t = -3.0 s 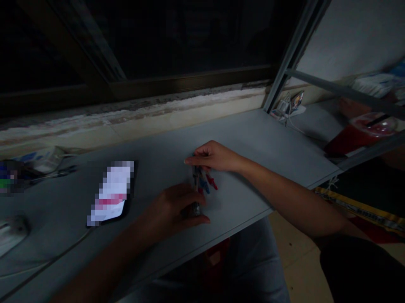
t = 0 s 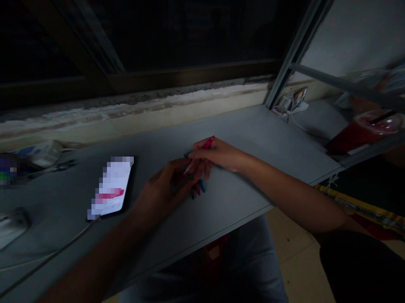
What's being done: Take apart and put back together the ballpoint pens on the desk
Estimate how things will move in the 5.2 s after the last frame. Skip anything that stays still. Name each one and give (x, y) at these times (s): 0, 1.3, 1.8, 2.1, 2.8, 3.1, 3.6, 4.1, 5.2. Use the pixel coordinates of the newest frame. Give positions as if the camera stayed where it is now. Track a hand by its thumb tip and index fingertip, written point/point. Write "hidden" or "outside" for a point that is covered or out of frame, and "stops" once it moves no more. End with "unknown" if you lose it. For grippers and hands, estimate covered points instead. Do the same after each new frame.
red ballpoint pen: (197, 157) (192, 156) (190, 157) (190, 157) (190, 157) (191, 157) (191, 160) (189, 163) (194, 170)
left hand: (193, 182)/(188, 163) (179, 171)/(183, 170) (180, 170)/(184, 169) (182, 170)/(185, 173) (184, 172)/(186, 175) (183, 172)/(185, 174) (183, 172)/(185, 175) (184, 171)/(186, 177) (201, 206)/(200, 198)
right hand: (183, 159)/(194, 162) (193, 152)/(198, 143) (197, 146)/(204, 143) (203, 139)/(203, 130) (196, 144)/(198, 139) (196, 134)/(205, 147) (198, 140)/(209, 148) (198, 149)/(204, 150) (183, 153)/(197, 167)

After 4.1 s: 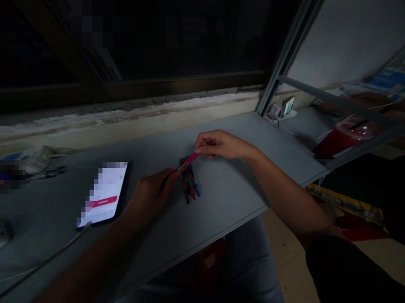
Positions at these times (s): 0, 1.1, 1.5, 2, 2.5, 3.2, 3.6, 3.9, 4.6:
red ballpoint pen: (184, 166) (188, 170) (189, 174) (191, 168) (188, 170) (188, 170) (206, 163) (212, 171) (213, 171)
left hand: (179, 174)/(181, 180) (196, 208)/(195, 200) (199, 213)/(196, 201) (199, 211)/(195, 199) (198, 211)/(196, 200) (196, 207)/(195, 200) (191, 194)/(194, 180) (189, 185)/(192, 180) (192, 188)/(191, 184)
right hand: (193, 152)/(200, 154) (178, 157)/(193, 170) (178, 162)/(192, 174) (173, 167)/(192, 172) (172, 168)/(192, 175) (173, 169)/(189, 176) (192, 160)/(210, 165) (198, 162)/(212, 163) (193, 173)/(191, 169)

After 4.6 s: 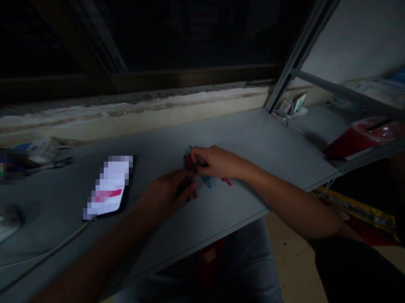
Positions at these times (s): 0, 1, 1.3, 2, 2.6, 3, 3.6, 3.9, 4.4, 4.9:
blue ballpoint pen: (200, 167) (192, 155) (193, 157) (188, 158) (188, 156) (192, 150) (191, 152) (191, 158) stops
left hand: (196, 185)/(195, 181) (181, 175)/(184, 163) (183, 174)/(184, 161) (176, 167)/(180, 171) (178, 168)/(180, 174) (181, 169)/(183, 173) (182, 169)/(183, 173) (182, 169)/(182, 171) (178, 167)/(180, 170) (178, 168)/(179, 169)
right hand: (197, 170)/(195, 166) (187, 134)/(205, 158) (190, 130)/(211, 155) (194, 143)/(204, 146) (198, 143)/(203, 141) (205, 127)/(206, 122) (202, 131)/(203, 128) (195, 141)/(212, 150) (198, 141)/(205, 145) (196, 139)/(211, 153)

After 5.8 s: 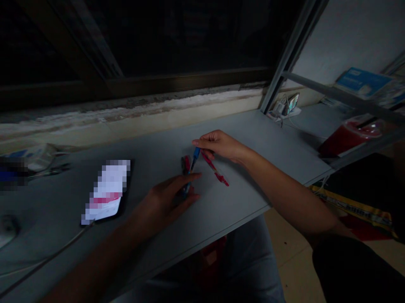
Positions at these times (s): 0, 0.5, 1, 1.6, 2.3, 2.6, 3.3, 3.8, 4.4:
blue ballpoint pen: (192, 167) (193, 175) (193, 175) (194, 175) (195, 175) (194, 172) (202, 172) (205, 174) (211, 170)
left hand: (196, 196)/(200, 177) (201, 204)/(202, 204) (201, 204)/(201, 204) (199, 204)/(202, 200) (199, 206)/(203, 202) (198, 202)/(202, 202) (193, 184)/(185, 187) (185, 183)/(179, 187) (189, 178)/(188, 170)
right hand: (188, 143)/(206, 153) (183, 166)/(200, 172) (184, 166)/(200, 171) (184, 168)/(200, 172) (184, 167)/(202, 171) (185, 165)/(202, 171) (198, 162)/(203, 159) (201, 169)/(202, 169) (182, 141)/(210, 155)

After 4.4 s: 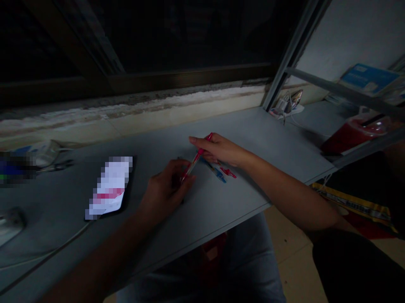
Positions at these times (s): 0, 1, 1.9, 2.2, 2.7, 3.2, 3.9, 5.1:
red ballpoint pen: (194, 161) (188, 160) (190, 157) (190, 157) (188, 161) (189, 161) (187, 160) (193, 173)
left hand: (190, 175)/(189, 167) (182, 168)/(184, 175) (184, 171)/(186, 175) (185, 171)/(187, 174) (184, 171)/(186, 172) (184, 170)/(185, 172) (182, 169)/(184, 172) (204, 207)/(199, 196)
right hand: (184, 138)/(211, 152) (199, 157)/(199, 146) (201, 124)/(207, 126) (200, 126)/(204, 129) (192, 138)/(204, 147) (196, 140)/(207, 148) (193, 143)/(207, 151) (183, 158)/(200, 162)

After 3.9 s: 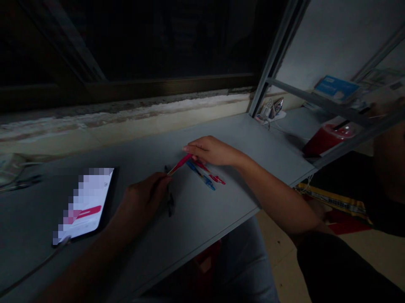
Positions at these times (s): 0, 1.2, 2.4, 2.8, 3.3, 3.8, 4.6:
black ballpoint pen: (169, 190) (169, 190) (169, 190) (169, 190) (165, 183) (165, 183) (165, 177)
blue ballpoint pen: (201, 175) (201, 175) (201, 175) (201, 175) (201, 175) (200, 171) (199, 166)
red ballpoint pen: (174, 169) (181, 182) (182, 180) (182, 177) (187, 180) (181, 186) (195, 170)
left hand: (169, 179)/(171, 182) (192, 218)/(187, 207) (190, 211)/(186, 210) (191, 209)/(190, 192) (169, 191)/(166, 180) (170, 189)/(166, 177) (167, 183)/(162, 172)
right hand: (180, 152)/(194, 160) (168, 169)/(187, 171) (165, 167)/(191, 170) (170, 164)/(190, 167) (181, 167)/(183, 157) (177, 200)/(180, 194) (188, 162)/(192, 154)

